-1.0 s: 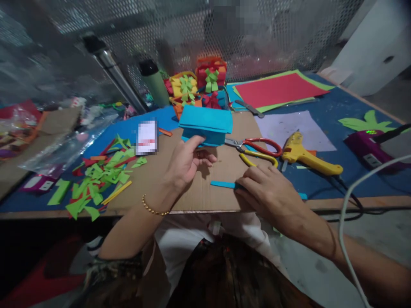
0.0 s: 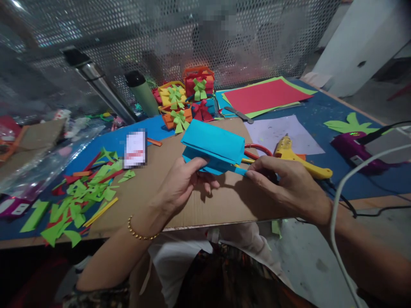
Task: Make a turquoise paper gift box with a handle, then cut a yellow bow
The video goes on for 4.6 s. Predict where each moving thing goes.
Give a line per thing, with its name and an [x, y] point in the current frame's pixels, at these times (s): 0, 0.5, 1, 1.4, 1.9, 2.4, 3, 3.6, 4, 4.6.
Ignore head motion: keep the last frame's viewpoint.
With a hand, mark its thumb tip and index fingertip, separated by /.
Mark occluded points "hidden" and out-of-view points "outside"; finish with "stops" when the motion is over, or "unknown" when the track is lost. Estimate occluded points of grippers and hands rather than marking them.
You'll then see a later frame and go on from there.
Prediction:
long turquoise paper strip: [243, 172] [240, 172] [238, 172] [236, 174] [236, 177] [234, 176] [245, 183] [260, 192] [257, 188] [254, 187]
left hand: [214, 159]/[212, 163] [217, 162]/[212, 164] [218, 163]/[218, 169] [221, 167]/[221, 171] [223, 173]/[220, 177] [224, 171]/[219, 175] [221, 173]/[218, 169] [226, 173]/[221, 169] [220, 164]/[218, 165] [221, 169]/[217, 168]
right hand: [248, 171]/[250, 179] [247, 172]/[248, 178] [243, 170]/[246, 178] [242, 175]/[248, 183] [241, 178]/[245, 184] [239, 178]/[242, 183] [230, 179]/[229, 177] [228, 179]/[226, 174] [227, 178]/[227, 174] [223, 176]/[228, 174]

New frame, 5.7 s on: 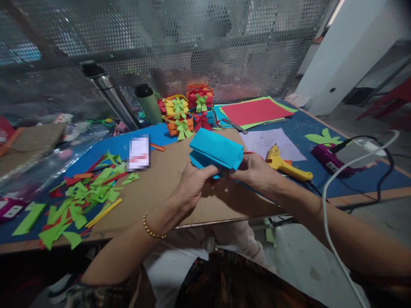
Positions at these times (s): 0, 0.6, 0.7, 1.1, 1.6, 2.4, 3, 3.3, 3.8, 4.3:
turquoise paper gift box: [216, 151] [201, 145] [202, 147] [210, 147] [197, 150] [193, 155] [198, 149] [202, 154] [201, 160] [202, 164]
long turquoise paper strip: hidden [260, 169] [272, 172] [269, 170] [265, 168] [245, 152] [263, 119] [264, 116] [225, 128] [185, 157]
left hand: [223, 169]/[217, 164] [211, 157]/[206, 159] [211, 158]/[205, 161] [210, 168]/[204, 185] [197, 150]/[192, 146] [198, 149]/[191, 148] [201, 146]/[196, 144] [207, 149]/[202, 149] [207, 153]/[200, 157] unknown
right hand: [221, 178]/[218, 173] [226, 163]/[224, 161] [221, 166]/[219, 162] [233, 150]/[232, 154] [216, 151]/[221, 152] [229, 132]/[230, 140] [217, 132]/[224, 145] [218, 135]/[223, 139] [220, 146]/[214, 144] [218, 151]/[213, 147]

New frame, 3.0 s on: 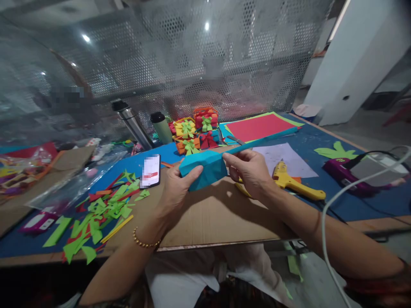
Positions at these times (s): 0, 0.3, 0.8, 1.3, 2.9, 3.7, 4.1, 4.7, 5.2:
turquoise paper gift box: [203, 169] [207, 173] [207, 177] [208, 181] [240, 189] [215, 205] [212, 204] [215, 196] [215, 197]
yellow hot glue gun: [291, 182] [291, 182] [291, 182] [291, 182] [291, 182] [291, 182] [291, 182] [293, 171] [246, 185]
long turquoise paper strip: [262, 140] [264, 136] [228, 147] [192, 175] [246, 141] [220, 171] [224, 171] [222, 166] [224, 167]
left hand: [205, 166]/[202, 163] [211, 168]/[208, 167] [212, 171]/[206, 175] unknown
right hand: [219, 154]/[228, 163] [221, 155]/[227, 158] [224, 164]/[219, 161] [223, 169]/[219, 164] [227, 157]/[228, 160] [221, 159]/[225, 159] [297, 167]/[295, 167] [298, 180]/[294, 176] [264, 198]/[250, 189]

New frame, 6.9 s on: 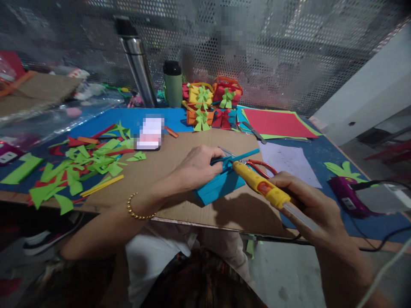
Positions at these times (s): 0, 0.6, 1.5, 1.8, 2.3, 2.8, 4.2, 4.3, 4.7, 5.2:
turquoise paper gift box: [220, 184] [219, 183] [221, 179] [225, 183] [223, 187] [228, 201] [222, 214] stops
yellow hot glue gun: [262, 186] [262, 186] [299, 176] stops
long turquoise paper strip: [241, 157] [242, 157] [247, 153] [250, 155] [251, 164] [243, 174] [233, 185] [233, 185] [231, 187] [229, 187]
left hand: [220, 165]/[227, 165] [220, 164]/[226, 167] [224, 160]/[230, 161] [231, 163]/[235, 163] [227, 169]/[231, 168] [229, 179]/[231, 183] [228, 190]/[224, 193] [228, 190]/[224, 193] [228, 192]/[225, 194] [228, 194]/[224, 197]
right hand: [274, 198]/[265, 189] [276, 200]/[267, 189] [279, 166]/[273, 162] [250, 149]/[242, 152] [259, 169]/[251, 165] [258, 170]/[261, 177] [233, 191]/[248, 193] [234, 189]/[248, 194] [235, 189]/[246, 192] [232, 191]/[243, 194]

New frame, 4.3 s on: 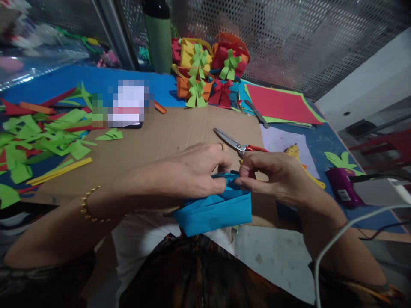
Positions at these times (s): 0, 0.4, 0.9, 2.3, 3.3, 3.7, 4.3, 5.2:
turquoise paper gift box: [215, 208] [213, 208] [212, 208] [210, 203] [211, 187] [209, 192] stops
long turquoise paper strip: [230, 175] [227, 177] [225, 178] [224, 174] [227, 162] [225, 165] [225, 165] [224, 169]
left hand: [224, 181]/[219, 185] [223, 183]/[220, 186] [223, 185]/[219, 190] [220, 181]/[220, 183] [223, 166]/[228, 169] [224, 170]/[224, 176] [222, 169]/[221, 176] [220, 172]/[225, 172]
right hand: [230, 181]/[246, 185] [231, 179]/[243, 184] [227, 182]/[240, 185] [228, 177]/[238, 183] [238, 170]/[225, 161] [236, 168]/[226, 164] [232, 172]/[233, 174] [227, 173]/[230, 177]

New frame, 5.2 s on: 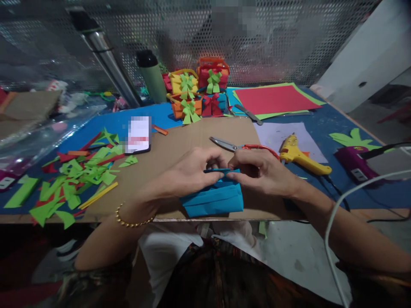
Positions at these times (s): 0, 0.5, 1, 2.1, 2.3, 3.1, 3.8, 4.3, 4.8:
turquoise paper gift box: [213, 194] [229, 164] [225, 163] [222, 157] [225, 162] [230, 166] [236, 192] [239, 179] [234, 165]
long turquoise paper strip: [222, 171] [225, 142] [226, 143] [225, 140] [228, 146] [233, 154] [233, 156] [240, 148] [233, 143]
left hand: [219, 175]/[223, 173] [214, 125]/[210, 138] [219, 153]/[215, 147] [216, 146]/[219, 136] [218, 154]/[225, 145] [218, 165]/[230, 136] [221, 182]/[247, 144] [232, 177]/[234, 170] [223, 168]/[226, 156]
right hand: [224, 175]/[229, 177] [242, 148]/[251, 157] [246, 150]/[245, 156] [259, 142]/[247, 133] [237, 170]/[235, 136] [254, 142]/[235, 146] [245, 145]/[243, 163] [248, 133]/[232, 154] [238, 147]/[228, 145]

